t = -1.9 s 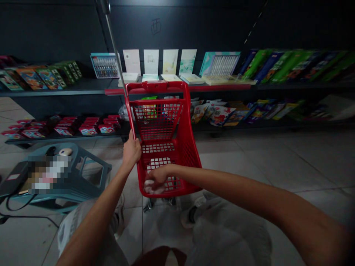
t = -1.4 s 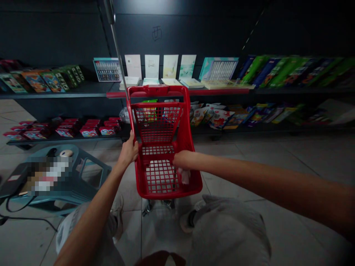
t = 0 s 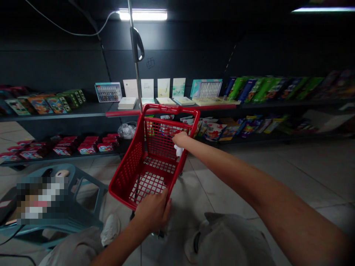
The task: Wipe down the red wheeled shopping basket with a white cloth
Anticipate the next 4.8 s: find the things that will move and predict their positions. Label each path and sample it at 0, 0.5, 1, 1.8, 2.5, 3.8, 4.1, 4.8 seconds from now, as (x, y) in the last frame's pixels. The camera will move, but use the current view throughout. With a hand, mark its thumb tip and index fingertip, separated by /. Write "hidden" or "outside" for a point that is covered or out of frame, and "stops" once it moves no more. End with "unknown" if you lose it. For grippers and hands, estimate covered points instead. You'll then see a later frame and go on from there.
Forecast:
red wheeled shopping basket: (154, 163) (161, 154) (161, 150) (162, 149) (163, 145) (160, 148) stops
white cloth: (178, 149) (156, 170) (196, 144) (171, 163) (149, 185) hidden (200, 140) (198, 138)
left hand: (169, 200)/(167, 197) (160, 187)/(158, 185) (152, 175)/(153, 176) (150, 169)/(147, 176) (153, 169)/(151, 173) (146, 169)/(142, 175) stops
right hand: (179, 145)/(176, 144) (157, 169)/(158, 166) (198, 148)/(197, 140) (175, 159)/(171, 158) (143, 191)/(143, 183) unknown

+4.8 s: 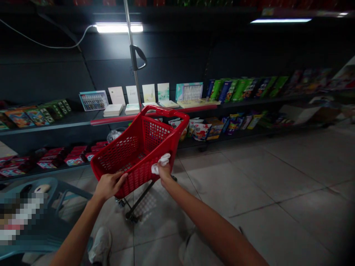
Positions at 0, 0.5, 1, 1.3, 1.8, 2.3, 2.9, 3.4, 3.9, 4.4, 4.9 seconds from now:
red wheeled shopping basket: (140, 154) (140, 158) (140, 160) (132, 163) (128, 164) (128, 164) (128, 163) (130, 161) (128, 160) stops
white cloth: (177, 140) (173, 139) (180, 139) (167, 147) (152, 147) (164, 138) (180, 127) (180, 151) (181, 144) (172, 155) (167, 131)
left hand: (126, 176)/(122, 183) (121, 180)/(118, 187) (106, 175)/(109, 173) (132, 177)/(135, 165) (138, 174)/(133, 170) (139, 176)/(131, 171) (138, 173)/(130, 170) (138, 172)/(130, 168) (137, 171)/(130, 168) (126, 171)/(125, 170) (116, 162)/(117, 169)

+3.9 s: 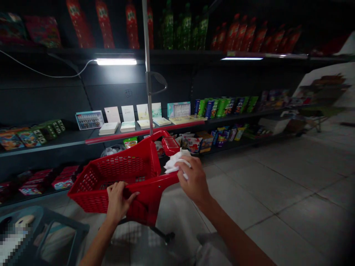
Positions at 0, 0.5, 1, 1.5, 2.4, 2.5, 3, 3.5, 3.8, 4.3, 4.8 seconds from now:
red wheeled shopping basket: (126, 180) (126, 180) (125, 179) (125, 177) (123, 176) (123, 177) (123, 177) (107, 181) (110, 179) (123, 172) (123, 176)
white cloth: (176, 162) (170, 173) (163, 150) (158, 152) (173, 106) (162, 105) (155, 144) (139, 167) (131, 174) (136, 175) (136, 178)
left hand: (135, 191)/(128, 189) (124, 191)/(122, 190) (114, 183)/(115, 190) (117, 183)/(120, 177) (130, 193)/(121, 178) (128, 192)/(120, 179) (96, 184)/(93, 188) (136, 202)/(137, 187) (128, 196)/(125, 194) (110, 196)/(102, 201) (107, 193)/(95, 194)
right hand: (184, 167)/(177, 165) (175, 177)/(168, 177) (171, 148)/(166, 147) (166, 149)/(162, 148) (177, 108)/(180, 103) (166, 107)/(169, 101) (157, 146)/(155, 139) (139, 174)/(137, 172) (132, 183)/(128, 178) (143, 178)/(134, 170) (142, 179)/(134, 170)

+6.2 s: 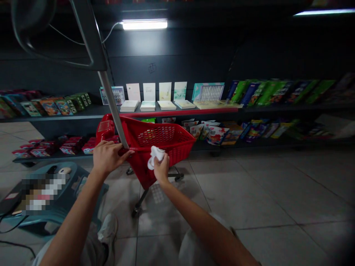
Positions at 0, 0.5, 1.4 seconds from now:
white cloth: (155, 157) (142, 173) (142, 168)
right hand: (157, 157)/(159, 152) (143, 178)/(139, 172) (143, 172)/(140, 171)

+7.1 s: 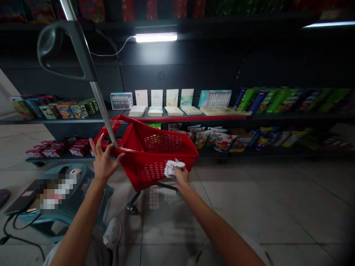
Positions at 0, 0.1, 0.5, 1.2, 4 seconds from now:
red wheeled shopping basket: (153, 154) (151, 154) (148, 155) (142, 154) (132, 157)
white cloth: hidden hidden (182, 160) (172, 168) hidden
left hand: (124, 154)/(116, 146) (123, 155)/(114, 146) (117, 155)/(108, 146) (150, 170)/(152, 156) (159, 172)/(158, 170)

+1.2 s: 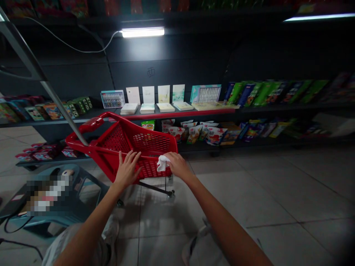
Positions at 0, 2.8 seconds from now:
red wheeled shopping basket: (132, 151) (122, 154)
left hand: (141, 166)/(142, 153) (149, 167)/(149, 166)

